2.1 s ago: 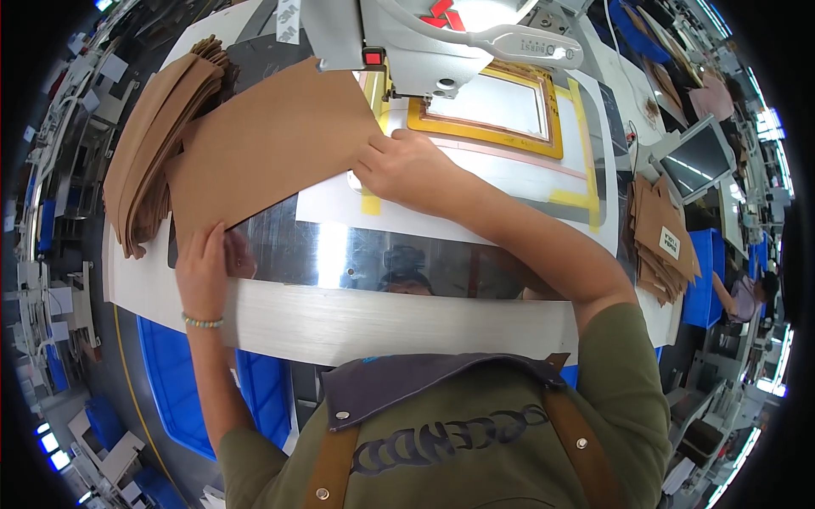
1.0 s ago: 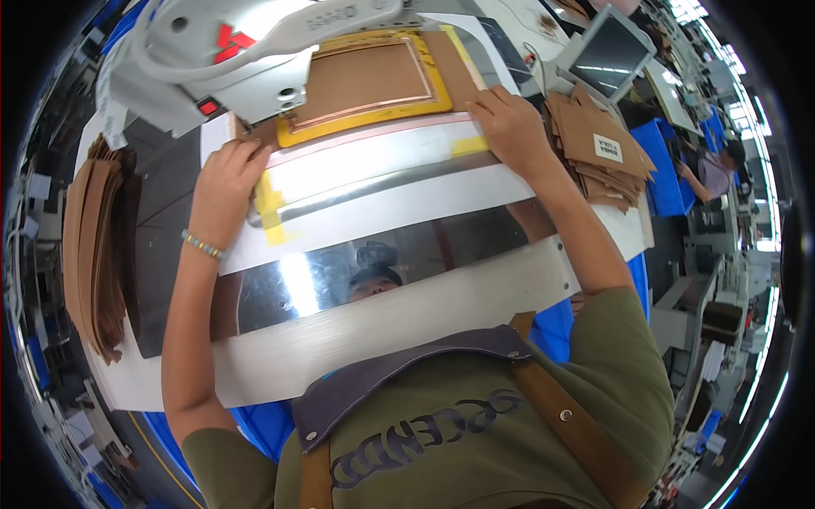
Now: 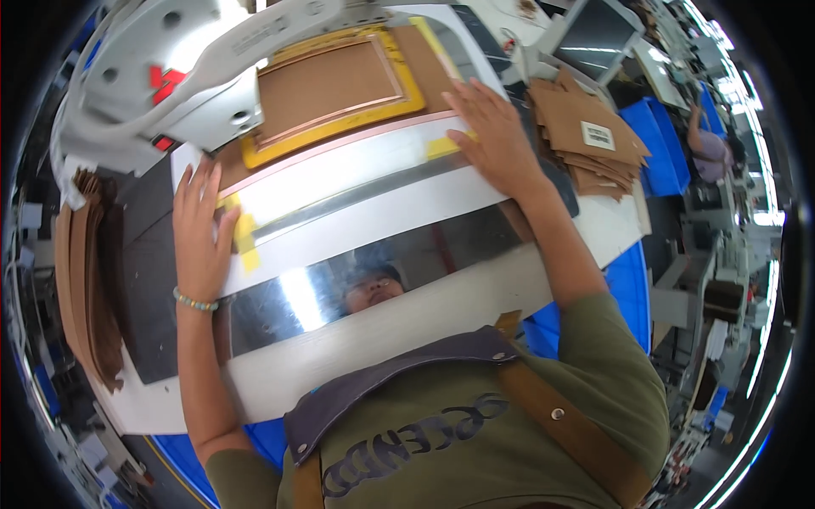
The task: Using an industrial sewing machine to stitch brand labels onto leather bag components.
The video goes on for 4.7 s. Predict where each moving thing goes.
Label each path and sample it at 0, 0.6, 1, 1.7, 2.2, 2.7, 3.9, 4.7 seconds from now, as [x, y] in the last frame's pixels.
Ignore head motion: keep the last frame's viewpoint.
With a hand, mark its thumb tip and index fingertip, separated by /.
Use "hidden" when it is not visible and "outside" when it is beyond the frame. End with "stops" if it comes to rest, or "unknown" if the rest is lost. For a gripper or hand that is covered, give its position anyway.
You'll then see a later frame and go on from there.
large brown leather panel: [329, 92] [325, 89] [323, 97] [332, 92] [323, 95] [346, 105] stops
brown pocket piece with white label: [588, 125] [588, 125] [588, 125] [595, 129] [470, 33] [311, 95] [346, 83] [334, 82]
left hand: [227, 207]/[218, 165] [242, 212]/[235, 179] [223, 215]/[223, 180] [212, 214]/[211, 177] [205, 199]/[206, 169] [235, 164]/[234, 141] [250, 136]/[262, 111] [249, 120]/[252, 99]
right hand: [451, 132]/[448, 97] [455, 136]/[446, 106] [447, 140]/[446, 110] [598, 128]/[607, 126] [466, 31]/[462, 26] [318, 91]/[310, 90] [295, 143]/[271, 148] [291, 136]/[270, 142]

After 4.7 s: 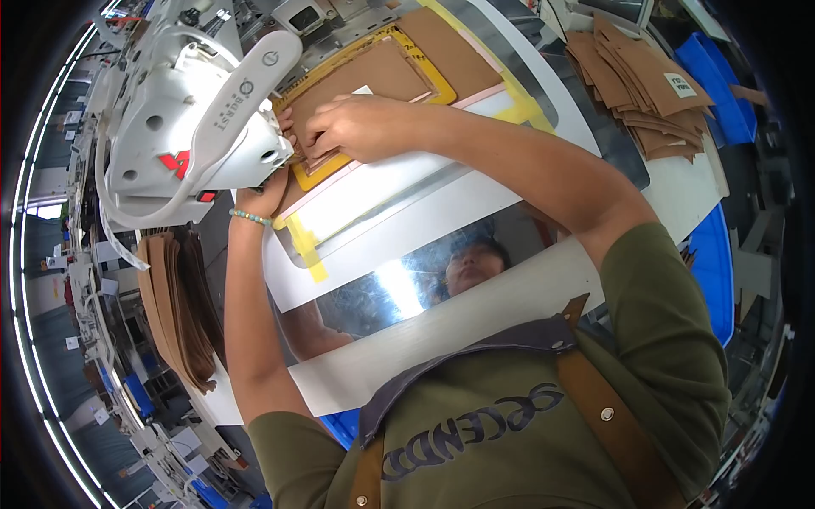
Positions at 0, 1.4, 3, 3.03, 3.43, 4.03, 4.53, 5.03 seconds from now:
brown pocket piece with white label: [363, 87] [374, 101] [386, 148] [384, 148] [387, 150] [369, 157] [340, 176] [303, 198]
left hand: [293, 142]/[290, 122] [287, 153]/[281, 135] [363, 206]/[355, 166] [363, 205]/[354, 166] [371, 198]/[356, 163] [381, 191]/[367, 158] [376, 191]/[362, 157] [354, 196]/[343, 162]
right hand: [336, 149]/[317, 159] [338, 128]/[319, 133] [458, 121]/[428, 103] [457, 121]/[429, 103] [455, 118]/[429, 103] [433, 125]/[412, 113] [400, 143]/[379, 130] [369, 161]/[350, 152]

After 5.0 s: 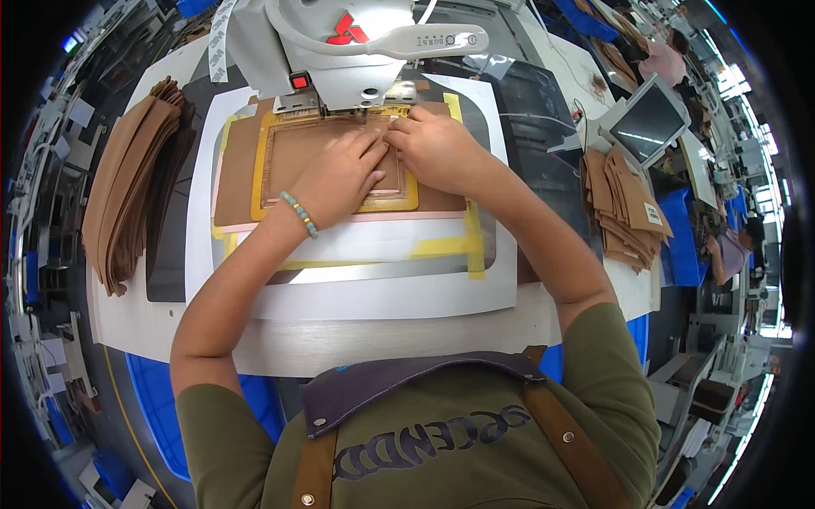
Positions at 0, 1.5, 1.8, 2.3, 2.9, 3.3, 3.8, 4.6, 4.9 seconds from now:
large brown leather panel: [337, 163] [337, 163] [337, 163] [337, 163] [337, 163] [337, 163] [337, 163] [428, 107] [328, 124]
brown pocket piece with white label: [329, 153] [305, 150] [307, 143] [303, 122] [299, 110] [307, 116] [307, 116] [418, 106] [309, 123]
left hand: [379, 174]/[387, 143] [335, 216]/[355, 183] [335, 209]/[356, 177] [340, 177]/[359, 150] [337, 144]/[343, 126] [228, 136]/[231, 116] [230, 143]/[237, 116] [321, 127]/[320, 125] [221, 170]/[231, 149]
right hand: [404, 155]/[393, 139] [392, 186]/[372, 174] [418, 140]/[404, 131] [431, 124]/[420, 117] [428, 126]/[419, 120] [438, 117]/[430, 106] [448, 152]/[437, 135] [532, 145]/[524, 137] [489, 326]/[459, 307]

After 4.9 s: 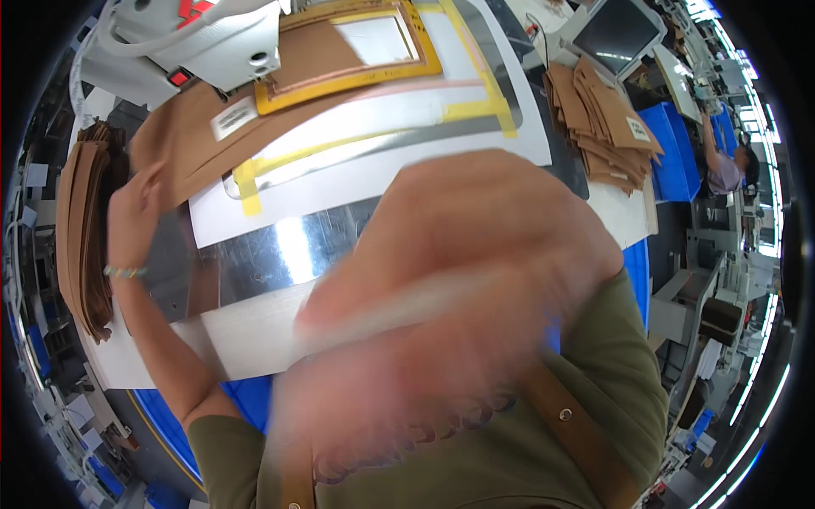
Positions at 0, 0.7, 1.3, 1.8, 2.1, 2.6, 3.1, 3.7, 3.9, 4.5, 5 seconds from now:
large brown leather panel: [242, 112] [165, 198] [173, 399] [233, 397] [228, 394] [202, 415] stops
brown pocket piece with white label: [233, 115] [156, 208] [190, 399] [252, 391] [255, 392] hidden hidden hidden hidden hidden hidden
thin white strip: hidden hidden hidden hidden hidden [331, 131] [307, 134] [300, 137] [303, 143] [299, 85] [320, 69]
left hand: [155, 196]/[158, 172] [115, 260]/[115, 265] [186, 436]/[174, 438] [259, 429]/[246, 430] [249, 411]/[231, 416] [159, 426]/[155, 435] [287, 169]/[286, 138] [281, 177]/[292, 156] [274, 168]/[286, 150] [286, 168]/[266, 127] [284, 162]/[266, 122]
right hand: [403, 329]/[354, 314] [368, 471]/[347, 471] [348, 125]/[328, 117] [343, 127]/[323, 119] [347, 128]/[327, 119] [330, 133]/[318, 121] [348, 132]/[332, 128] [317, 130]/[300, 117] [313, 136]/[309, 132] [319, 84]/[318, 86] [332, 47]/[327, 45]

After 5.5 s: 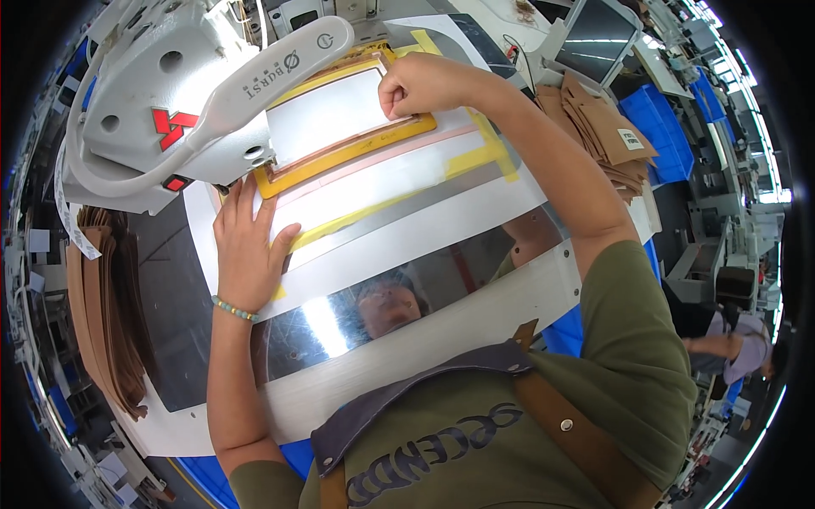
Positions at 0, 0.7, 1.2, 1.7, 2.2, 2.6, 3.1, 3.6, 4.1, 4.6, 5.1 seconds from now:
large brown leather panel: hidden hidden hidden hidden [85, 335] [83, 325] [79, 307] [108, 323] [162, 278] [176, 258] [169, 261]
thin white strip: [382, 117] [376, 121] [279, 161] hidden hidden hidden hidden hidden hidden hidden hidden
left hand: [295, 227]/[270, 191] [291, 223]/[269, 187] [300, 223]/[276, 188] [297, 218]/[269, 182] [87, 284]/[80, 276] [62, 298]/[64, 295] [70, 305]/[78, 304] [158, 298]/[155, 297] [202, 317]/[191, 291] [174, 344]/[159, 329] [158, 362]/[155, 352]
right hand: [400, 113]/[397, 116] [405, 108]/[403, 120] [284, 175]/[295, 164] [306, 210]/[310, 200] [383, 151]/[382, 151] [374, 168]/[375, 166] [368, 191]/[374, 186] [344, 246]/[338, 238] [263, 249]/[243, 244] [279, 232]/[273, 231] [248, 234]/[249, 235]

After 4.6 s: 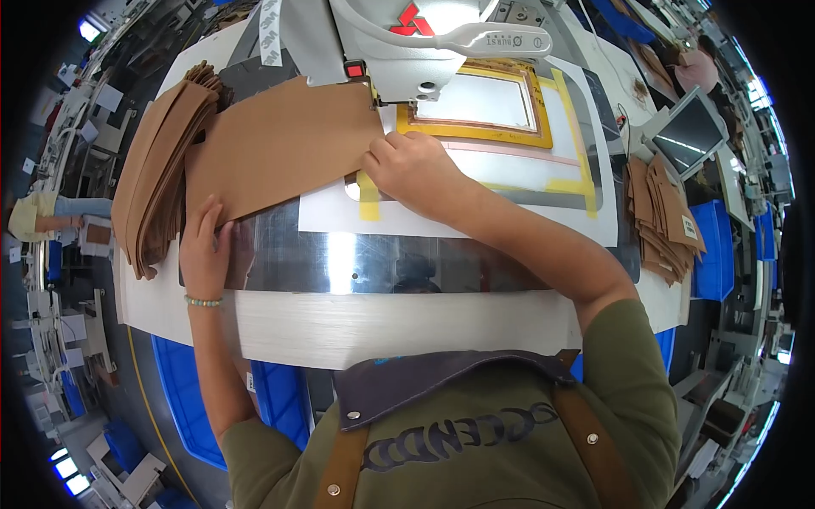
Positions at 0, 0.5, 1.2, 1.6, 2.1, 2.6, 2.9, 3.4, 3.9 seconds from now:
large brown leather panel: [280, 146] [272, 146] [290, 141] [433, 104] [475, 100] stops
left hand: [225, 226]/[220, 204] [196, 237]/[198, 226] [199, 233]/[204, 219] [307, 153]/[323, 136] [348, 158]/[368, 132] [353, 165]/[365, 128] [352, 167]/[368, 133] [356, 170]/[361, 131] [360, 167]/[369, 129]
right hand: [389, 170]/[386, 166] [372, 154]/[373, 154] [400, 168]/[403, 169] [548, 164]/[548, 165] [561, 176]/[571, 147] [561, 184]/[566, 153] stops

